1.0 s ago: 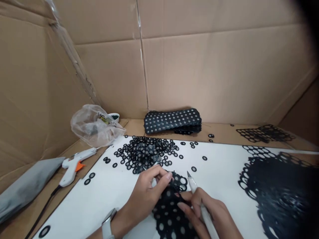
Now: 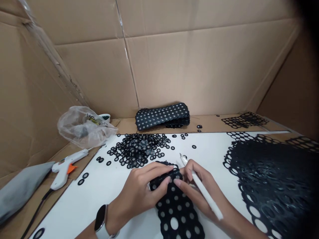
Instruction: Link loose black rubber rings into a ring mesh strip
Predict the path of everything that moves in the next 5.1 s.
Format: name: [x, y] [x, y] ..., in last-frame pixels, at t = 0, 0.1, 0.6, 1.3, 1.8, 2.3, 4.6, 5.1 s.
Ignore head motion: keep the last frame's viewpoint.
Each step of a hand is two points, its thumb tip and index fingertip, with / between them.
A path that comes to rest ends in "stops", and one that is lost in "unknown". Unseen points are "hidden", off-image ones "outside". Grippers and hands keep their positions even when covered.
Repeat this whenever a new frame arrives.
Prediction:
black rubber ring mesh strip: [174, 202] [175, 203] [175, 206] [175, 206] [172, 201] [168, 201] [177, 214] [174, 215]
white craft knife: [201, 188] [200, 191] [195, 201] [201, 190] [204, 192] [201, 203] hidden hidden
left hand: [167, 179]/[175, 170] [168, 181]/[175, 173] [172, 179]/[171, 186] [166, 170]/[169, 165] [172, 179]/[177, 171] [150, 151]/[151, 163] [185, 198]/[187, 186] [184, 198]/[186, 186]
right hand: [179, 179]/[191, 183] [178, 180]/[190, 186] [176, 196]/[183, 198] [176, 177]/[189, 182] [180, 182]/[193, 186] [179, 190]/[190, 197] unknown

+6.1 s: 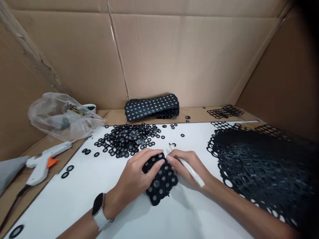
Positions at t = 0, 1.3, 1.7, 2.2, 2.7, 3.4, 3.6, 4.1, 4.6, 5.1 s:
black rubber ring mesh strip: [160, 178] [160, 185] [157, 181] [162, 176] [157, 175] [157, 173] [159, 170] [159, 170] [157, 168] [161, 168]
white craft knife: [187, 166] [184, 178] [185, 176] [190, 168] [184, 175] [185, 173] [187, 170] [187, 171] [188, 172] [190, 166]
left hand: [160, 161]/[164, 152] [160, 155]/[157, 168] [133, 135]/[135, 133] [160, 165]/[164, 156] [164, 165]/[165, 162] [140, 140]/[139, 134] [151, 150]/[153, 141] [161, 163]/[165, 154] [145, 141]/[148, 148] [160, 162]/[165, 154]
right hand: [168, 157]/[169, 167] [166, 169]/[165, 176] [163, 168]/[169, 176] [166, 165]/[170, 171] [165, 170]/[169, 178] [165, 165]/[177, 174] [166, 164]/[180, 172] [166, 165]/[165, 167] [166, 165]/[166, 168] [167, 159]/[171, 168]

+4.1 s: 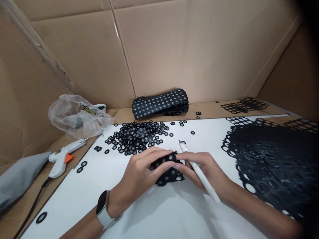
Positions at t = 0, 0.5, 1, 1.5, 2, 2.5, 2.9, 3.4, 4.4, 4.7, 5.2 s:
left hand: [169, 162]/[173, 152] [152, 139]/[155, 146] [168, 161]/[173, 153] [171, 166]/[174, 159] [162, 148]/[159, 163] [159, 143]/[159, 154] [139, 132]/[138, 125] [167, 160]/[174, 154] [169, 163]/[176, 157] [171, 165]/[176, 157] [173, 169]/[177, 163]
right hand: [175, 165]/[173, 167] [175, 165]/[175, 168] [176, 158]/[181, 168] [175, 169]/[174, 171] [174, 170]/[175, 172] [174, 161]/[177, 167] [176, 158]/[186, 167] [176, 163]/[179, 166] [178, 165]/[180, 166] [180, 167]/[180, 168] [181, 173]/[180, 173]

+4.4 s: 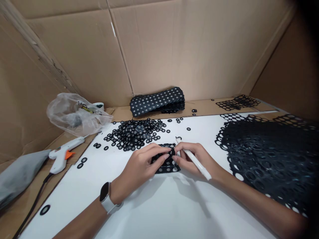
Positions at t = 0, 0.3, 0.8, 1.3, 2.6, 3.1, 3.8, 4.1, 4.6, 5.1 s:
black rubber ring mesh strip: [165, 159] [166, 160] [165, 161] [165, 161] [164, 159] [160, 154] [167, 190] [168, 191] [169, 192] [171, 191]
white craft knife: [193, 159] [194, 160] [193, 165] [194, 165] [199, 155] [202, 148] [194, 151] [188, 154] [186, 155] [187, 162]
left hand: [165, 156]/[172, 151] [167, 158]/[172, 151] [169, 161]/[173, 156] [168, 164]/[174, 157] [162, 161]/[162, 138] [153, 137]/[141, 149] [162, 155]/[165, 147] [163, 159]/[167, 149] [163, 157]/[167, 151] [163, 152]/[166, 148]
right hand: [174, 158]/[175, 159] [175, 160]/[176, 160] [176, 165]/[176, 165] [175, 167]/[177, 167] [177, 145]/[182, 153] [184, 138]/[183, 148] [177, 145]/[177, 151] [174, 151]/[172, 149] [173, 153]/[170, 149] [169, 160]/[174, 164]

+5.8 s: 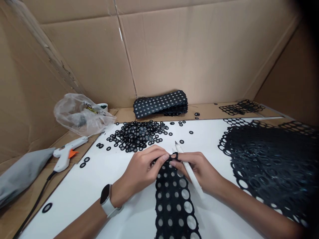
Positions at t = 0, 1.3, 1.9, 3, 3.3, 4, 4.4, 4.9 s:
black rubber ring mesh strip: [173, 197] [174, 197] [176, 200] [178, 198] [178, 201] [176, 200] stops
left hand: [165, 156]/[171, 159] [165, 158]/[172, 158] [161, 157]/[164, 162] [167, 161]/[169, 151] [170, 162]/[169, 153] [167, 159]/[167, 151] [167, 160]/[171, 155] [165, 157]/[167, 164]
right hand: [171, 165]/[176, 172] [171, 161]/[173, 168] [171, 164]/[174, 174] [172, 160]/[179, 164] [171, 168]/[179, 165] [171, 171]/[174, 167] [170, 167]/[172, 167] [169, 169]/[173, 173]

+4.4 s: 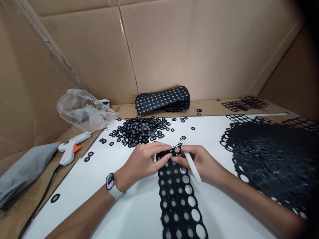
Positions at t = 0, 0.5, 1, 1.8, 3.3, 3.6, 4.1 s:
black rubber ring mesh strip: [178, 193] [177, 194] [179, 192] [182, 192] [184, 195] [186, 197] [186, 191]
white craft knife: [191, 164] [187, 166] [188, 163] [188, 161] [189, 163] [188, 164] [192, 155]
left hand: [170, 155]/[174, 150] [168, 152]/[169, 159] [152, 135]/[153, 129] [171, 157]/[177, 150] [171, 156]/[176, 151] [162, 140]/[163, 149] [167, 148]/[171, 141]
right hand: [172, 161]/[174, 161] [171, 163]/[175, 167] [171, 158]/[177, 161] [172, 162]/[176, 161] [173, 161]/[174, 159] [173, 160]/[172, 162] [176, 150]/[182, 156]

